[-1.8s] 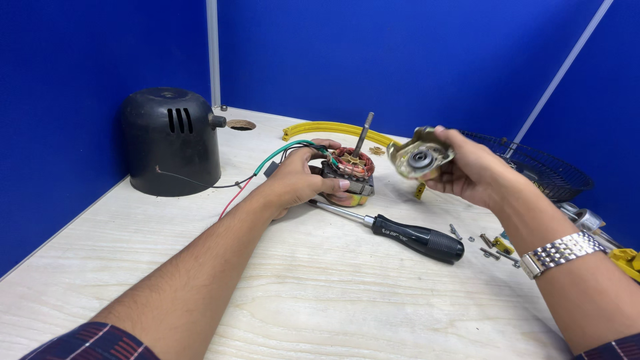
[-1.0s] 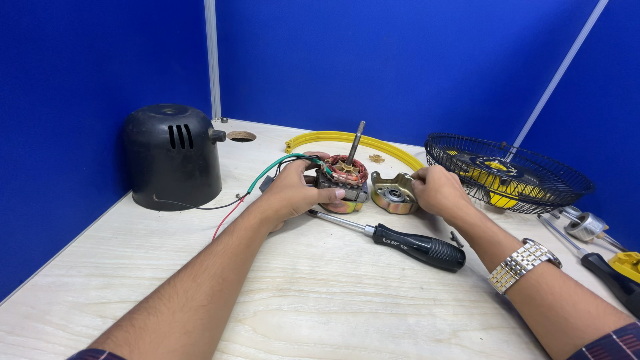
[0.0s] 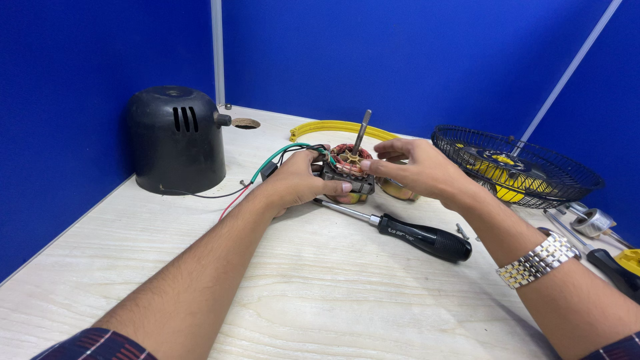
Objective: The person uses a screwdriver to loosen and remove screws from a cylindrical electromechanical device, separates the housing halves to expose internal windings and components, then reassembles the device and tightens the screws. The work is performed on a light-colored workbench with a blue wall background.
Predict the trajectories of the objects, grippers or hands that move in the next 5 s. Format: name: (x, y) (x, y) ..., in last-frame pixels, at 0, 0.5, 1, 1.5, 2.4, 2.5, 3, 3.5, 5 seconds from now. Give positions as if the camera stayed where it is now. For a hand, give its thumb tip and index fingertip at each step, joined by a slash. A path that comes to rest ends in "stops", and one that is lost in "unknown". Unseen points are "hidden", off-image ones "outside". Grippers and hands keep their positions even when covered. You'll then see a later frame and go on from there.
brass-colored motor end cap: (349, 196) (353, 197) (349, 189) (349, 183) (349, 184) (348, 184) (349, 184) (340, 180) (316, 176)
copper-wound stator with wires: (349, 169) (351, 169) (354, 148) (384, 67) (362, 139) (361, 142) (363, 147) (368, 150) (368, 150)
rotor with steel shaft: (353, 158) (353, 158) (353, 158) (353, 158) (353, 158) (353, 158) (353, 158) (343, 161) (370, 176)
left hand: (353, 194)/(329, 165) (342, 205)/(324, 162) (349, 208)/(338, 172) (352, 212)/(332, 164) (355, 205)/(328, 165) (354, 203)/(329, 163) (351, 207)/(330, 162) (351, 207)/(325, 153) (335, 200)/(294, 170)
right hand: (366, 168)/(383, 151) (346, 195)/(358, 160) (345, 173)/(358, 143) (379, 58)/(374, 78) (347, 145)/(370, 157) (349, 153)/(376, 162) (373, 141)/(368, 135) (339, 173)/(352, 161) (351, 190)/(379, 192)

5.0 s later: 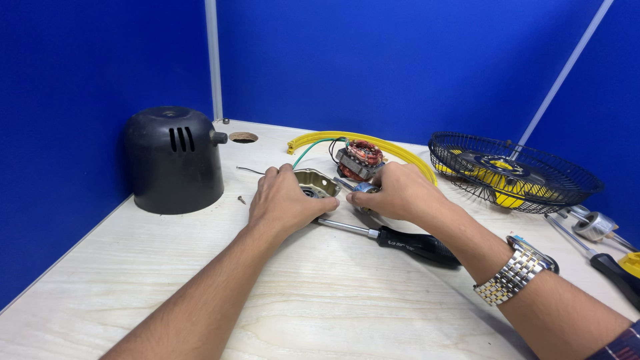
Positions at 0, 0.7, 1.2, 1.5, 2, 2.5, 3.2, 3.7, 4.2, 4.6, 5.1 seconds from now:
rotor with steel shaft: (366, 190) (362, 201) (362, 201) (362, 201) (362, 201) (362, 201) (362, 201) (362, 201) (362, 201) (354, 199) (363, 164)
left hand: (333, 212)/(292, 182) (331, 265)/(287, 207) (356, 280)/(324, 223) (378, 268)/(351, 214) (373, 281)/(354, 229) (367, 280)/(346, 236) (281, 196)/(267, 229) (298, 204)/(282, 209) (293, 182)/(269, 182) (287, 168)/(276, 157) (292, 163)/(284, 161)
right hand: (348, 201)/(377, 202) (432, 233)/(450, 200) (412, 262)/(427, 212) (407, 251)/(421, 211) (404, 261)/(415, 223) (423, 250)/(432, 226) (496, 209)/(489, 238) (461, 207)/(460, 229) (338, 176)/(364, 196) (348, 185)/(362, 195) (362, 167)/(366, 153)

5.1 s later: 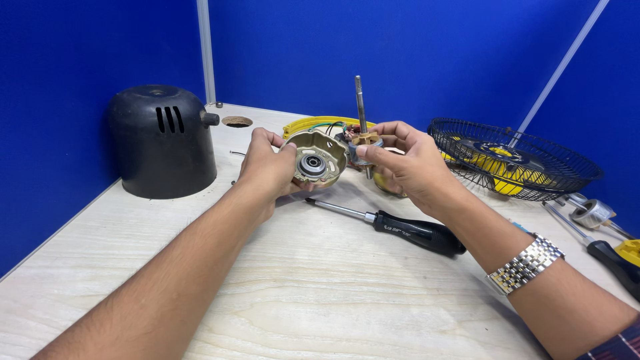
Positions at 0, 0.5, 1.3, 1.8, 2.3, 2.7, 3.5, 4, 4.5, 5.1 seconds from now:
brass-colored motor end cap: (315, 161) (322, 164) (328, 165) (326, 162) (328, 163) (333, 159) (330, 165) (338, 174) (336, 169) (334, 174)
rotor with steel shaft: (365, 146) (372, 137) (349, 144) (345, 147) (341, 151) (347, 146) (344, 148) (342, 164) (349, 159) (348, 166)
left hand: (291, 146)/(283, 145) (308, 161)/(312, 166) (317, 162)/(311, 153) (321, 164)/(320, 152) (326, 161)/(329, 149) (328, 153)/(336, 145) (315, 147)/(334, 153) (317, 150)/(335, 153) (343, 166)/(313, 153) (342, 197)/(318, 154)
right hand: (362, 150)/(366, 137) (369, 137)/(383, 124) (347, 148)/(348, 143) (344, 162)/(349, 139) (336, 165)/(345, 139) (341, 153)/(355, 152) (345, 163)/(353, 137) (341, 205)/(340, 146) (337, 189)/(344, 154) (338, 196)/(356, 155)

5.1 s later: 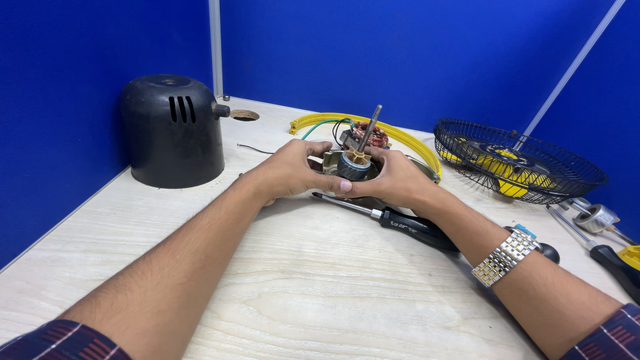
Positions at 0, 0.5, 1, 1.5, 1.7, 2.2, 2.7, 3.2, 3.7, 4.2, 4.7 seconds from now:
brass-colored motor end cap: (341, 172) (343, 175) (346, 190) (347, 189) (349, 187) (348, 183) (346, 179) (349, 180) (345, 184) stops
copper-wound stator with wires: (366, 138) (366, 138) (366, 138) (366, 138) (366, 138) (364, 134) (369, 117) (360, 83) (355, 108) (349, 137) (350, 151)
left hand: (349, 195)/(325, 152) (342, 190)/(324, 155) (355, 184)/(347, 156) (353, 178)/(344, 159) (351, 177)/(344, 159) (351, 178)/(341, 159) (348, 173)/(337, 158) (350, 172)/(342, 154) (325, 156)/(312, 132) (313, 106)/(309, 116) (332, 136)/(283, 118)
right hand: (344, 194)/(363, 154) (341, 200)/(359, 156) (356, 182)/(354, 162) (352, 182)/(351, 166) (371, 172)/(369, 151) (359, 149)/(386, 133) (365, 125)/(384, 131) (365, 98)/(366, 80) (364, 123)/(364, 99) (360, 156)/(359, 125) (360, 174)/(359, 137)

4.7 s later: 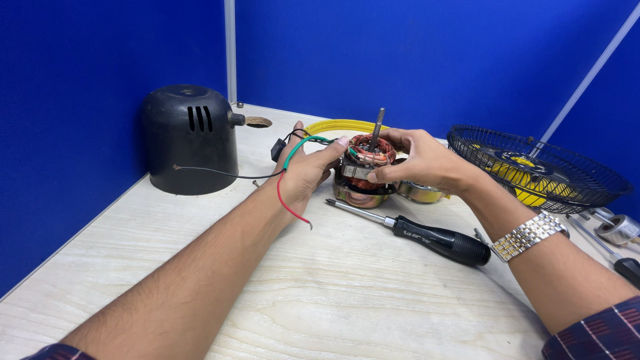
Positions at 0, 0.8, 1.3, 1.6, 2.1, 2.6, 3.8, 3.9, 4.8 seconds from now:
brass-colored motor end cap: (422, 192) (422, 192) (422, 192) (422, 192) (422, 192) (412, 177) (424, 124) (422, 125) (436, 111)
left hand: (346, 143)/(297, 125) (339, 158)/(308, 135) (341, 163)/(323, 155) (353, 175)/(313, 145) (360, 191)/(350, 172) stops
right hand: (374, 181)/(373, 144) (369, 193)/(367, 156) (368, 195)/(364, 155) (370, 196)/(366, 156) (368, 194)/(369, 159) (410, 209)/(405, 156) (431, 104)/(422, 120) (428, 109)/(422, 121) (441, 125)/(420, 112)

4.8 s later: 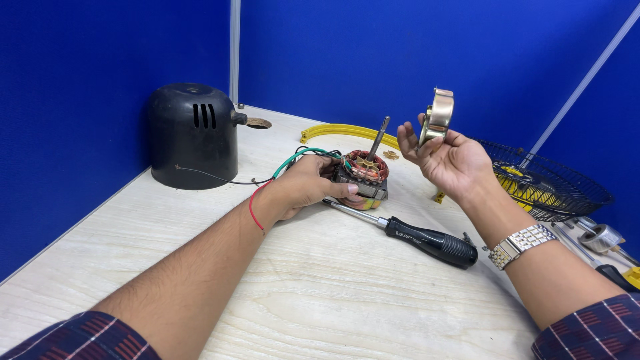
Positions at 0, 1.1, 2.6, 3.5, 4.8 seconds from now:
brass-colored motor end cap: (437, 117) (384, 116) (372, 155) (367, 163) (375, 167)
rotor with steel shaft: (368, 164) (368, 164) (368, 164) (368, 164) (387, 149)
left hand: (357, 194)/(346, 175) (337, 147)/(349, 165) (334, 140)/(344, 163) (337, 141)/(348, 167) (358, 155)/(353, 164)
right hand: (441, 132)/(421, 119) (368, 130)/(390, 92) (363, 170)/(379, 137) (355, 185)/(378, 151) (363, 210)/(378, 146)

